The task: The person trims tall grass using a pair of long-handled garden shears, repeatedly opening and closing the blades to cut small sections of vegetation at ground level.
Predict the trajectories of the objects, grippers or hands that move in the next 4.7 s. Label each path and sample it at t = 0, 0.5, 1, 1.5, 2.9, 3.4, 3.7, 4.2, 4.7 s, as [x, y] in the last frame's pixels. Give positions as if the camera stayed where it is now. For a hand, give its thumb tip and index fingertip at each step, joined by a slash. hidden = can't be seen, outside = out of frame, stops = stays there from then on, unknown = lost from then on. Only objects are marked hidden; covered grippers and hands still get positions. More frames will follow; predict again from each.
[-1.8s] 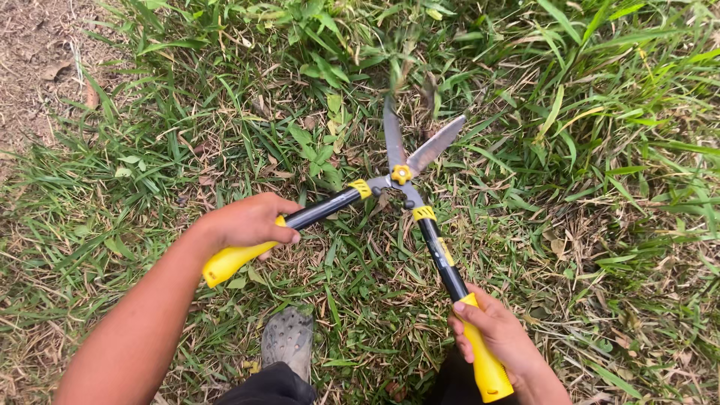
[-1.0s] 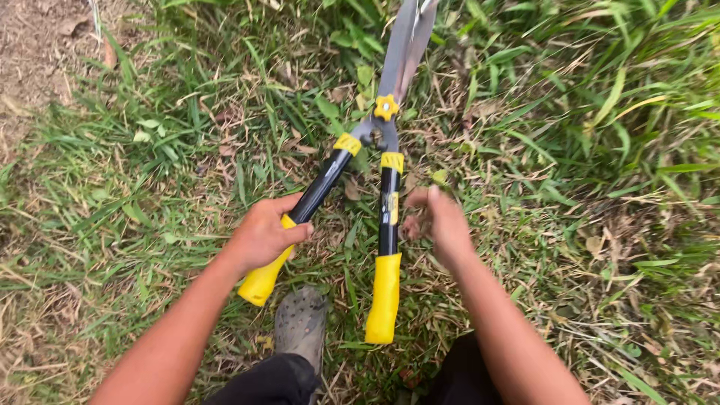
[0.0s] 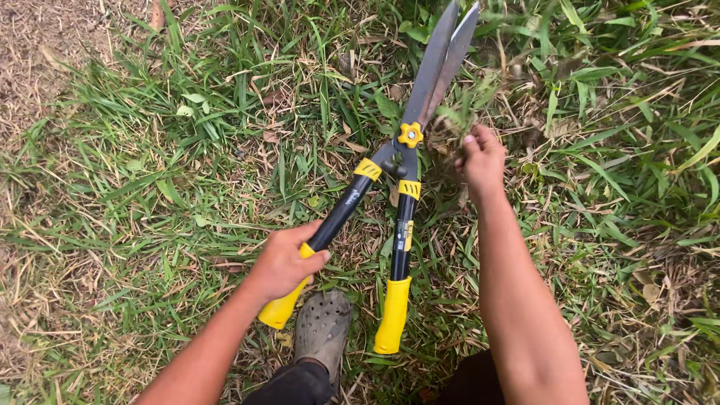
yellow-handled garden shears: [411, 136] [340, 72] [333, 105] [383, 110] [386, 98] [378, 137] [322, 104] [327, 128] [331, 116]
sprig with dry brown leaves: [486, 96] [1, 91] [133, 282] stops
left hand: [327, 257]/[331, 221] [296, 257]/[295, 216] [313, 244]/[316, 223] [348, 224]/[352, 203] [336, 190]/[342, 179] [324, 203]/[316, 211] [285, 180]/[285, 196] [275, 190]/[269, 206] [291, 181]/[285, 196]
right hand: [466, 136]/[463, 125] [345, 224]/[330, 204] [564, 183]/[563, 169] [714, 279]/[691, 253] [397, 197]/[392, 199] [448, 217]/[448, 219] [395, 177]/[395, 181] [396, 203]/[397, 205] [378, 197]/[381, 201]

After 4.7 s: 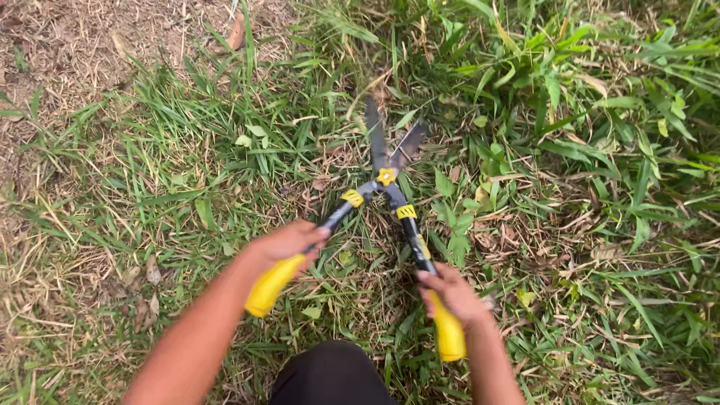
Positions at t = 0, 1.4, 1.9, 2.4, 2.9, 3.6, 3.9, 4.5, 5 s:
yellow-handled garden shears: [386, 177] [347, 210] [316, 176] [309, 219] [287, 184] [331, 100] [339, 91] [333, 75] [389, 112]
left hand: [329, 230]/[319, 243] [290, 276]/[283, 290] [279, 247]/[277, 262] [256, 299]/[250, 311] [256, 264]/[257, 277] [320, 181]/[319, 196] [316, 172]/[309, 187] [329, 160]/[324, 174] [322, 171]/[313, 179]
right hand: [414, 270]/[415, 274] [428, 286]/[428, 285] [377, 259]/[379, 258] [409, 267]/[402, 262] [355, 257]/[353, 254] [356, 196]/[359, 197] [387, 183]/[386, 184] [356, 167]/[359, 173] [442, 207]/[436, 209]

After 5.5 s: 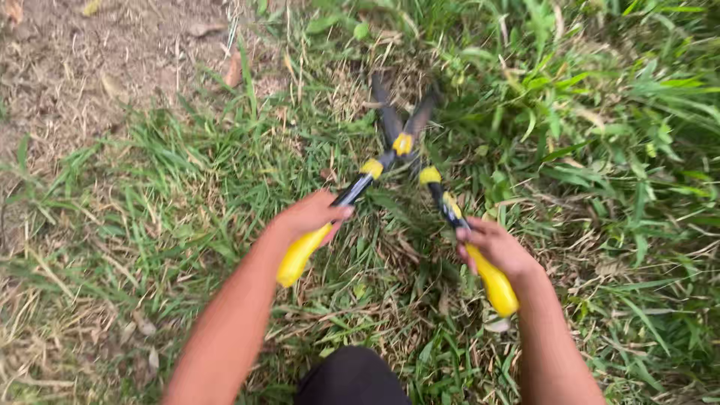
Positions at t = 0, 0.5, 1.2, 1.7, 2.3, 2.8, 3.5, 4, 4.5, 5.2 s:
yellow-handled garden shears: [403, 145] [405, 115] [375, 179] [426, 185] [442, 147] [449, 123] [486, 215] [496, 210] [483, 226] [514, 215]
left hand: [350, 212]/[339, 219] [371, 194]/[360, 202] [326, 269]/[315, 270] [352, 236]/[340, 240] [396, 230]/[385, 236] [413, 206]/[402, 212] [386, 265]/[372, 263] [440, 270]/[431, 278] [408, 287]/[398, 292] [446, 269]/[439, 275]
right hand: [456, 234]/[454, 234] [422, 211]/[421, 209] [422, 289]/[423, 282] [470, 282]/[469, 282] [461, 252]/[460, 249] [448, 223]/[446, 222] [566, 320]/[558, 317] [562, 300]/[549, 285] [541, 336]/[531, 313] [569, 305]/[555, 292]

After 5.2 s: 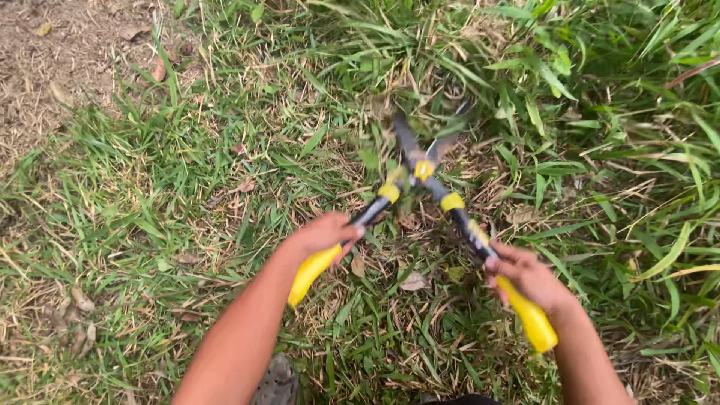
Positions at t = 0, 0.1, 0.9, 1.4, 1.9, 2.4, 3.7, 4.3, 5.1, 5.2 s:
yellow-handled garden shears: [423, 170] [433, 121] [415, 193] [485, 223] [483, 206] [478, 196] [459, 99] [478, 250] [541, 197] [537, 218]
left hand: [360, 229]/[355, 236] [396, 199]/[389, 206] [340, 253]/[330, 255] [399, 267]/[388, 267] [438, 283]/[429, 286] [414, 273]/[406, 268] [433, 212]/[425, 202] [383, 269]/[379, 266] [481, 271]/[471, 271] [455, 272]/[447, 271]
right hand: [484, 256]/[475, 246] [465, 220]/[462, 219] [462, 306]/[456, 295] [506, 344]/[498, 323] [486, 318]/[485, 311] [497, 310]/[491, 297] [463, 216]/[462, 208] [502, 382]/[500, 347] [520, 306]/[519, 292] [536, 334]/[533, 311]

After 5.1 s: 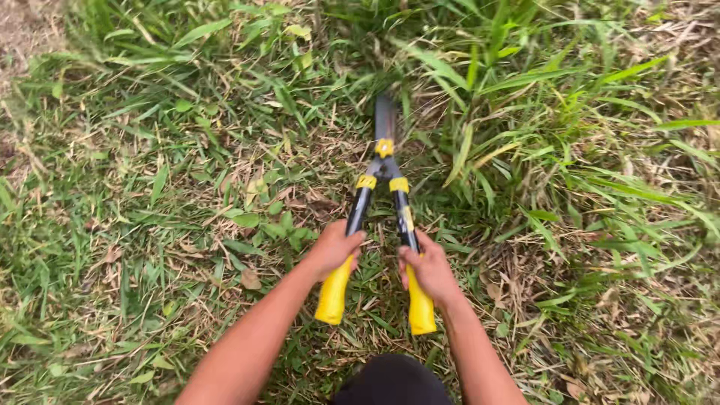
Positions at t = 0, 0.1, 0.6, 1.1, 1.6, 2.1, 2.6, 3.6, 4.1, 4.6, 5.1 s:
yellow-handled garden shears: [384, 149] [388, 167] [365, 207] [407, 193] [402, 180] [442, 194] [447, 201] [415, 236] [461, 253] [463, 271] [521, 202]
left hand: [366, 232]/[358, 236] [345, 243]/[338, 246] [281, 259]/[280, 255] [370, 278]/[362, 277] [365, 270]/[359, 265] [383, 267]/[380, 260] [365, 241]/[365, 235] [317, 252]/[323, 249] [368, 273]/[367, 269] [362, 275]/[370, 267] [455, 278]/[446, 270]
right hand: [405, 248]/[403, 236] [425, 265]/[420, 247] [405, 313]/[401, 292] [410, 296]/[413, 281] [404, 288]/[404, 276] [444, 300]/[446, 288] [484, 311]/[481, 290] [436, 356]/[439, 322] [459, 370]/[461, 348] [472, 404]/[479, 367] [486, 308]/[488, 299]

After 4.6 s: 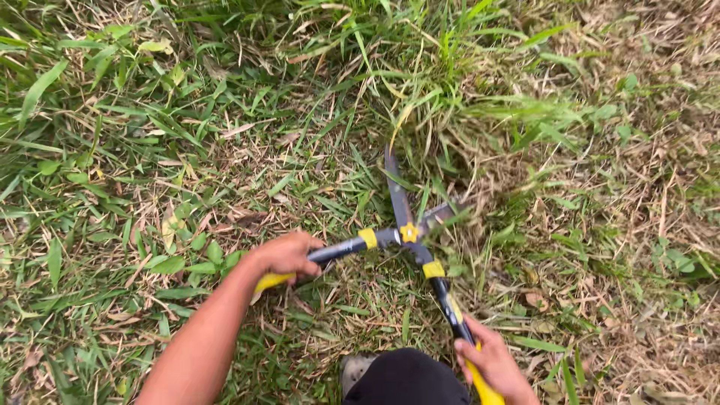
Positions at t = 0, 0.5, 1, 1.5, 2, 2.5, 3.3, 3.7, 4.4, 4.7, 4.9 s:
yellow-handled garden shears: [408, 233] [436, 152] [431, 166] [428, 115] [435, 108] [333, 180] [445, 246] [449, 266] [466, 207] [444, 223] [455, 200]
left hand: [317, 274]/[323, 264] [404, 243]/[394, 238] [388, 260]/[381, 252] [384, 197]/[378, 196] [395, 196]/[387, 194] [237, 245]/[247, 235] [356, 292]/[351, 281] [358, 305]/[357, 297] [380, 259]/[376, 254] [356, 279]/[354, 272] [399, 276]/[392, 270]
right hand: [455, 348]/[452, 312] [438, 259]/[439, 249] [441, 280]/[443, 270] [437, 211]/[438, 213] [425, 209]/[427, 201] [397, 285]/[392, 254] [445, 365]/[447, 340] [454, 389]/[462, 358] [453, 321]/[453, 301] [448, 348]/[455, 314] [428, 308]/[433, 288]

